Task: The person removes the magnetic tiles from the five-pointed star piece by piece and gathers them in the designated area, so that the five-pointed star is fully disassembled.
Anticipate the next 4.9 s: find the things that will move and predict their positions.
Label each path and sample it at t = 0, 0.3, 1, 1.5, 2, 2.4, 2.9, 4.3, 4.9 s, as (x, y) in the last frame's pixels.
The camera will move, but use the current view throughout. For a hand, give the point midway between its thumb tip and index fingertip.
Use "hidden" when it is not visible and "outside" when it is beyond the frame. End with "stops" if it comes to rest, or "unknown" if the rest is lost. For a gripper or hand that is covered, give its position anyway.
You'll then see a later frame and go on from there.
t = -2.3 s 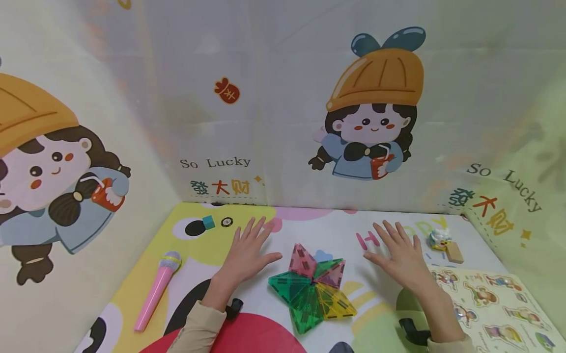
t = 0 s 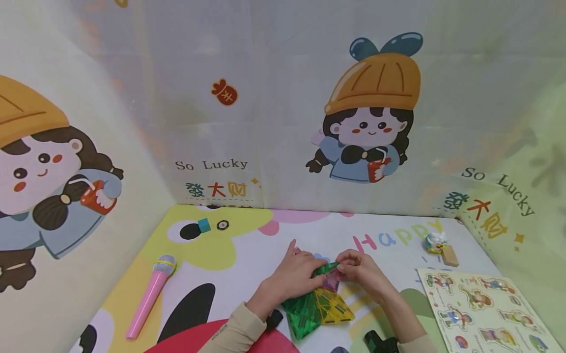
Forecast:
pink triangular magnetic tile: (333, 280) (333, 280) (334, 279) (336, 276) (364, 263) (360, 259) (346, 255) (335, 253) (335, 253)
right hand: (338, 268) (339, 267) (344, 267) (350, 264) (378, 253) (377, 254) (363, 251) (332, 265) (335, 262)

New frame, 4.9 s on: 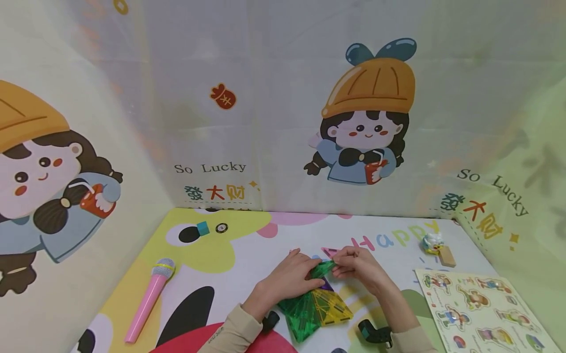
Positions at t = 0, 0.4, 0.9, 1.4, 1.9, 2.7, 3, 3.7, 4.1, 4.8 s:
green triangular magnetic tile: (324, 269) (325, 267) (332, 260) (339, 241) stops
purple triangular magnetic tile: (326, 285) (326, 285) (326, 285) (326, 285) (326, 285) (326, 285) (326, 285) (326, 285) (320, 282) (315, 281)
left hand: (324, 275) (325, 275) (323, 277) (323, 279) (322, 280) (317, 284) (315, 286) (317, 285) (320, 279) (320, 278)
right hand: (333, 263) (337, 261) (346, 255) (355, 240) (353, 235) (335, 258) (325, 269) (322, 276) (323, 280) (322, 287)

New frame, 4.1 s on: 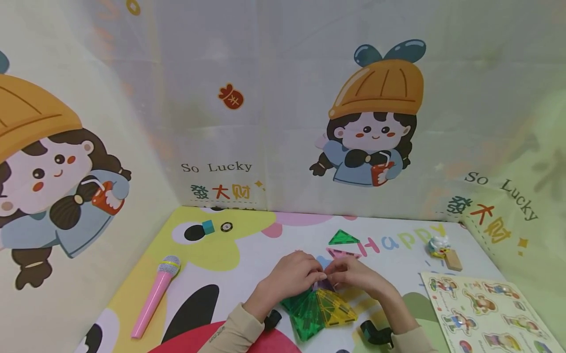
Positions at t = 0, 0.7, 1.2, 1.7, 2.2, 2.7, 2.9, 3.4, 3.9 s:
purple triangular magnetic tile: (325, 282) (320, 281) (333, 275) (350, 269) (361, 278) stops
pink triangular magnetic tile: hidden hidden hidden (309, 272) (309, 272) (309, 272) (308, 271) (312, 276) (314, 288)
pink triangular magnetic tile: hidden hidden hidden hidden hidden hidden (300, 276) (301, 279) (304, 290)
teal triangular magnetic tile: hidden hidden hidden hidden hidden (297, 287) (297, 287) (292, 291) (292, 301)
multicolored magnetic tile star: (316, 304) (316, 304) (316, 304) (316, 304) (316, 304) (316, 304) (316, 304) (317, 314) (317, 329)
left hand: (325, 279) (324, 279) (321, 279) (314, 266) (314, 267) (312, 264) (307, 260) (308, 267) (311, 276)
right hand: (327, 280) (326, 287) (338, 278) (357, 273) (369, 281) (365, 277) (351, 272) (328, 277) (317, 288)

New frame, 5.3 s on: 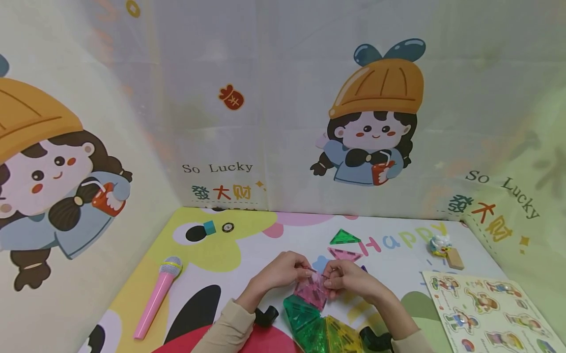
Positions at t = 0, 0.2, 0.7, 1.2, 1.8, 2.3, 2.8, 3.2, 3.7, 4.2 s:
pink triangular magnetic tile: (318, 285) (319, 284) (331, 262) (316, 250) (307, 261) stops
pink triangular magnetic tile: (307, 292) (306, 291) (303, 291) (297, 294) (297, 295) (297, 293) (298, 292) (299, 284) (287, 257) (283, 240)
left hand: (312, 278) (311, 277) (308, 280) (302, 284) (299, 286) (300, 285) (302, 283) (300, 273) (287, 243) (292, 229)
right hand: (325, 286) (325, 285) (338, 267) (323, 259) (313, 292) (312, 307) (313, 306) (312, 308) stops

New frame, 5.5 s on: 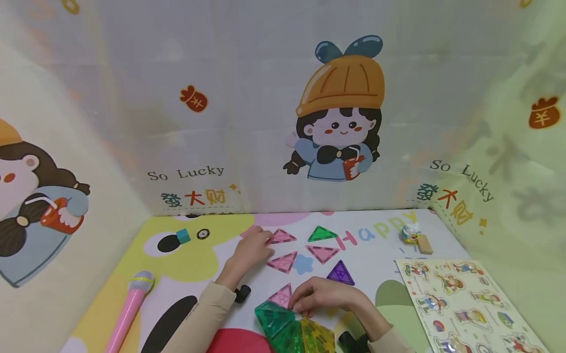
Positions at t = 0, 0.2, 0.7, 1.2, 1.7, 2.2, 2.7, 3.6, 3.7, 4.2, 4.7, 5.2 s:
pink triangular magnetic tile: (281, 296) (281, 296) (281, 296) (281, 296) (283, 294) (283, 294) (282, 294) (276, 283) (273, 277) (251, 249) (236, 239) (238, 243)
left hand: (273, 249) (269, 273) (272, 279) (265, 274) (291, 299) (292, 301) (287, 302) (278, 284) (275, 278) (249, 251) (231, 240) (233, 242)

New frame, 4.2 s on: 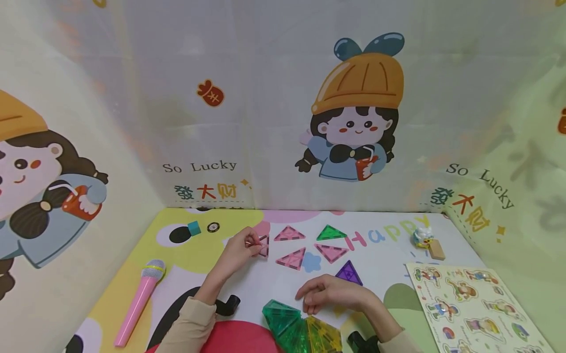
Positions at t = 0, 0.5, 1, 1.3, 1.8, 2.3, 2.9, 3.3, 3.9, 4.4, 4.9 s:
pink triangular magnetic tile: (261, 245) (246, 234) (248, 238) stops
teal triangular magnetic tile: (280, 307) (280, 307) (280, 307) (280, 307) (280, 307) (280, 307) (282, 308) (282, 308) (279, 305) (279, 305) (275, 295)
left hand: (259, 247) (241, 234) (243, 237) (241, 236) (251, 254) (279, 303) (283, 303) (283, 303) (280, 301) (278, 299) (273, 289)

